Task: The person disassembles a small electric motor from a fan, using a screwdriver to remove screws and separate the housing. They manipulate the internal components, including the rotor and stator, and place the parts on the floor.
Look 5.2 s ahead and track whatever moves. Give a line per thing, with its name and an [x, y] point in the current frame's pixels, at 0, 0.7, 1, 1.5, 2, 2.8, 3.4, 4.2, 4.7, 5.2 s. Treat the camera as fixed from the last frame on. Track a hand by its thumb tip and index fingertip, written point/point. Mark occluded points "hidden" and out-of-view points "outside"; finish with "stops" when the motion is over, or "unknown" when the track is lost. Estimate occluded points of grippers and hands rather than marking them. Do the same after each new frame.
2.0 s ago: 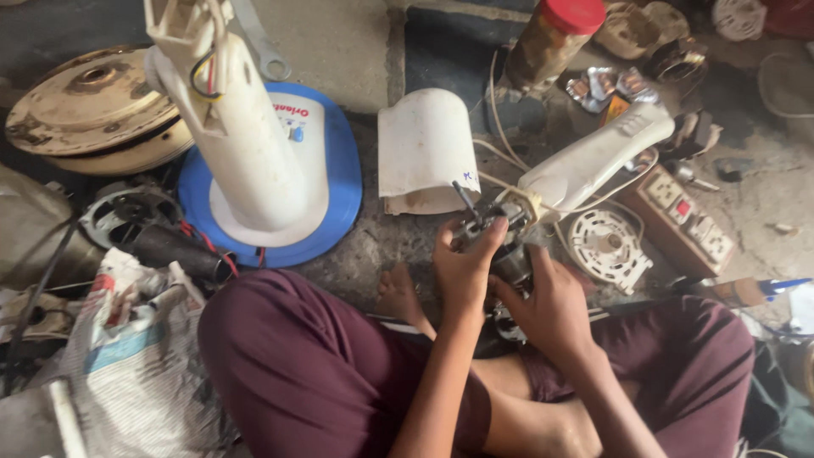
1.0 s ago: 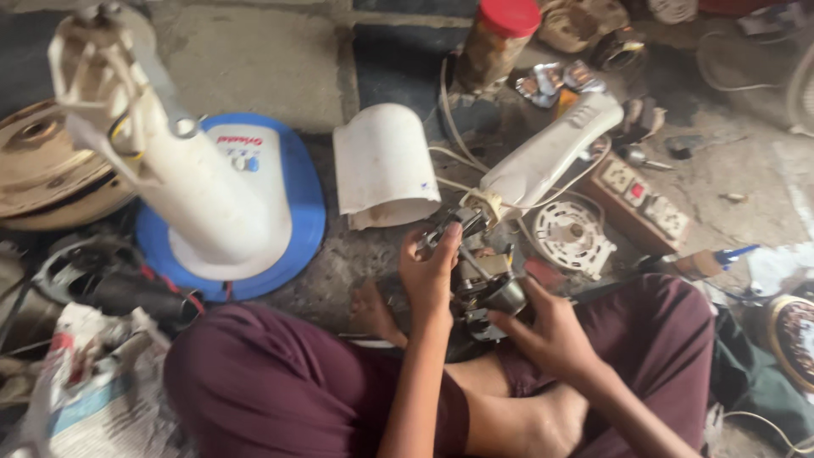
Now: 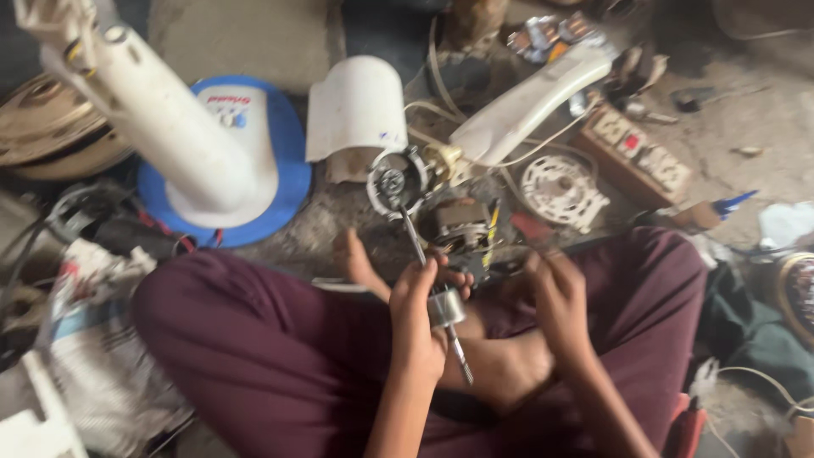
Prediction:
metal motor rotor with shaft: [444, 307] [394, 282] [399, 284] [398, 282] [395, 281] [395, 280] [397, 278] [402, 281] stops
yellow-handled screwdriver: [492, 226] [472, 331] [461, 338] [456, 337] [453, 336] [453, 335] [451, 331] [453, 333] [471, 337] [514, 218]
left hand: [430, 259]/[443, 259] [380, 254]/[380, 243] [386, 254]/[385, 244] [385, 254]/[382, 243] [382, 255]/[378, 243] [383, 254]/[378, 242] [388, 252]/[379, 239] [394, 254]/[384, 239] [395, 254]/[384, 242] [381, 252]/[385, 244]
right hand: [530, 256]/[523, 269] [496, 333]/[490, 351] [478, 338]/[467, 347] [473, 340]/[464, 347] [472, 339]/[463, 346] [465, 339]/[462, 341] [460, 338]/[455, 350] [465, 339]/[456, 351] [488, 349]/[476, 351] [518, 230]/[520, 212]

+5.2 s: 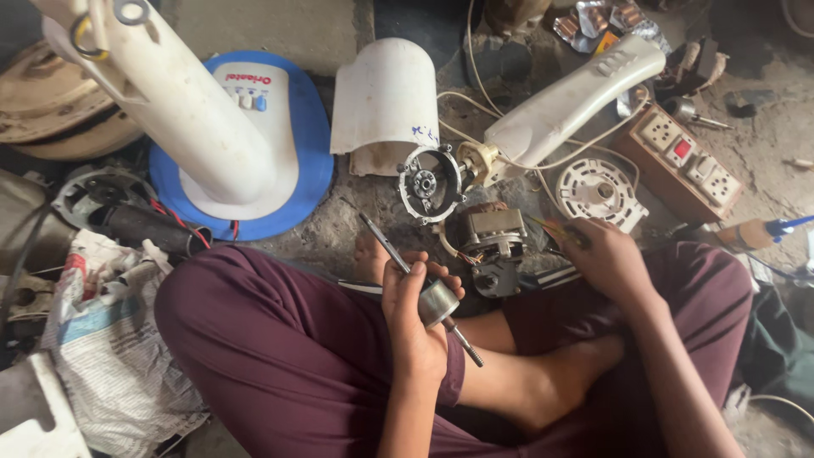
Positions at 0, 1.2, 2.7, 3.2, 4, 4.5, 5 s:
metal motor rotor with shaft: [435, 303] [463, 312] [447, 300] [447, 300] [455, 321] [446, 372] [433, 371]
yellow-handled screwdriver: [557, 229] [566, 242] [510, 353] [502, 319] [548, 341] [535, 394] [501, 385]
small black plastic star-shaped impeller: hidden hidden hidden hidden [451, 306] [444, 359] [432, 359]
left hand: [418, 267]/[421, 256] [439, 270]/[460, 258] [434, 265]/[446, 272] [436, 271]/[445, 275] [390, 277]/[467, 271] [389, 337]/[459, 330] [385, 334]/[449, 327]
right hand: [561, 242]/[564, 222] [567, 239]/[579, 231] [504, 358]/[494, 319] [512, 331]/[500, 313] [559, 356]/[542, 323] [534, 408]/[505, 357] [519, 398]/[485, 367]

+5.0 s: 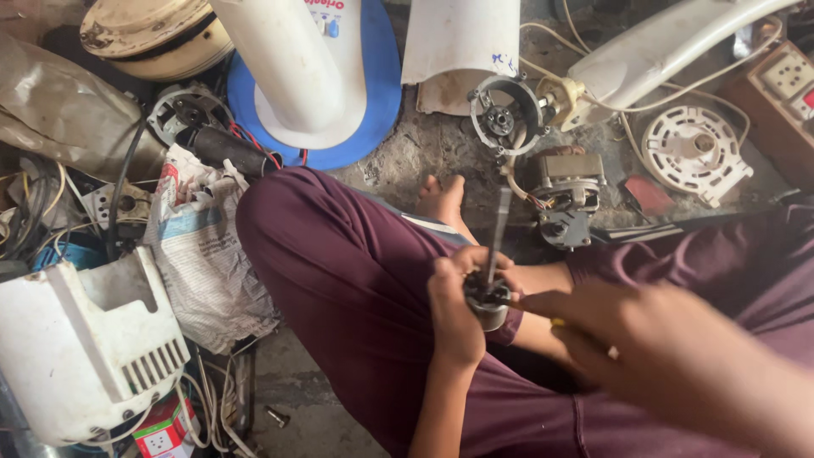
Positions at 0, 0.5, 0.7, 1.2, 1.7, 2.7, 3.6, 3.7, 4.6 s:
metal motor rotor with shaft: [487, 302] [479, 286] [483, 289] [592, 337] [610, 368] [583, 379] [584, 379] [589, 384] [352, 183]
yellow-handled screwdriver: [557, 323] [512, 301] [557, 327] [688, 428] [688, 428] [688, 428] [688, 428] [688, 428] hidden
small black plastic star-shaped impeller: [487, 290] [475, 267] [480, 270] [638, 324] [643, 365] [663, 382] [756, 411] [759, 423] [403, 145]
left hand: [444, 258]/[509, 265] [416, 247]/[482, 236] [427, 245]/[485, 227] [634, 332]/[622, 237] [621, 323]/[607, 264] [609, 331]/[609, 342] [612, 339]/[611, 356] [609, 334]/[612, 358] [273, 157]/[343, 146]
right hand: [574, 344]/[541, 310] [522, 338]/[521, 291] [561, 354]/[569, 320] [782, 364]/[612, 328] [676, 450]/[610, 329] [745, 418]/[611, 374] [741, 425]/[681, 402] [753, 433]/[703, 409] [399, 164]/[409, 148]

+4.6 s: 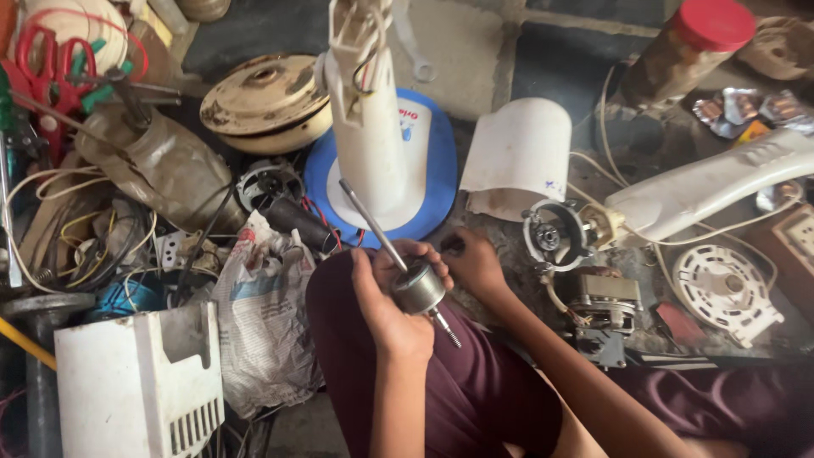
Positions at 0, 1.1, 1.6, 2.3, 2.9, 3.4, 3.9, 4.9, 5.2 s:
metal motor rotor with shaft: [418, 288] [531, 327] [534, 326] [533, 328] [542, 342] [542, 339] [547, 340] outside outside
yellow-handled screwdriver: hidden outside [613, 437] [596, 397] [609, 386] [612, 394] [613, 399] outside outside
small black plastic star-shaped impeller: [452, 244] [444, 262] stops
left hand: [351, 254]/[415, 253] [522, 297]/[528, 294] [521, 295]/[533, 304] [524, 296]/[534, 306] [540, 306]/[547, 317] [535, 306]/[547, 315] [544, 311]/[550, 319] [539, 424]/[553, 433] [532, 436]/[548, 454]
right hand: [439, 256]/[450, 241] outside [604, 452]/[590, 402] [599, 410]/[584, 367] [614, 398]/[590, 367] [607, 399]/[588, 370] [601, 415]/[585, 377] outside outside

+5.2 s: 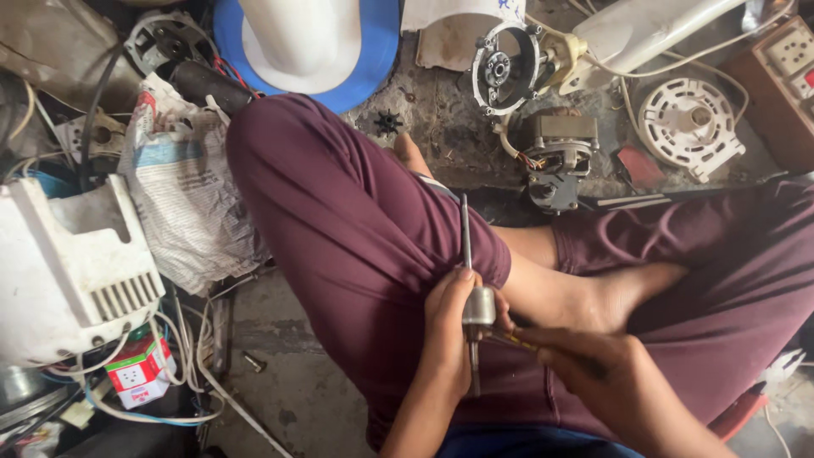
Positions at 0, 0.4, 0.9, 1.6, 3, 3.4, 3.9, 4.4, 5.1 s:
metal motor rotor with shaft: [477, 307] [483, 300] [482, 295] [472, 281] [479, 297] [480, 298] [478, 292] [484, 299] [490, 217]
yellow-handled screwdriver: [534, 347] [548, 352] [543, 339] [525, 343] [537, 334] [535, 336] [544, 300] [602, 374] [603, 373]
left hand: [463, 270]/[480, 286] [473, 260]/[487, 270] [472, 260]/[490, 268] [461, 251]/[478, 260] [470, 264]/[491, 276] [473, 265]/[494, 276] [471, 261]/[491, 271] [473, 263]/[488, 272] [468, 180]/[492, 198]
right hand: [543, 361]/[530, 337] [545, 343]/[526, 319] [544, 341]/[526, 319] [526, 344]/[517, 324] [546, 337]/[536, 325] [540, 334]/[531, 323] [543, 297]/[527, 296] [569, 412]/[561, 350] [527, 303]/[509, 229]

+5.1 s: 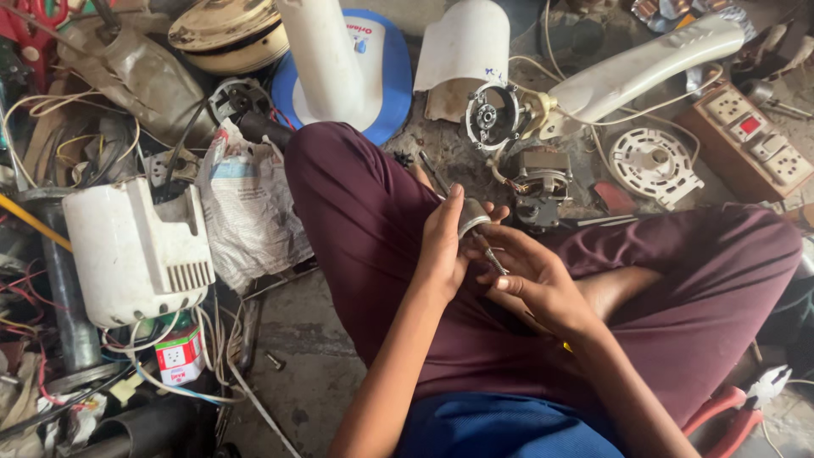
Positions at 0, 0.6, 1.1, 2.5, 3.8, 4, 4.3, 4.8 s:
metal motor rotor with shaft: [471, 218] [465, 210] [341, 154] [327, 124] [511, 234] [505, 232] [468, 218] [461, 217]
left hand: [451, 187]/[473, 204] [449, 184]/[465, 193] [319, 135]/[341, 135] [299, 109]/[318, 109] [515, 218]/[517, 198] [502, 222]/[504, 197] [452, 202]/[461, 181] [451, 196]/[456, 195]
right hand: [499, 283]/[487, 229] [490, 279]/[487, 259] [447, 202]/[444, 192] [429, 120]/[435, 97] [542, 243]/[501, 235] [532, 247]/[497, 239] [507, 299]/[503, 290] [540, 358]/[535, 346]

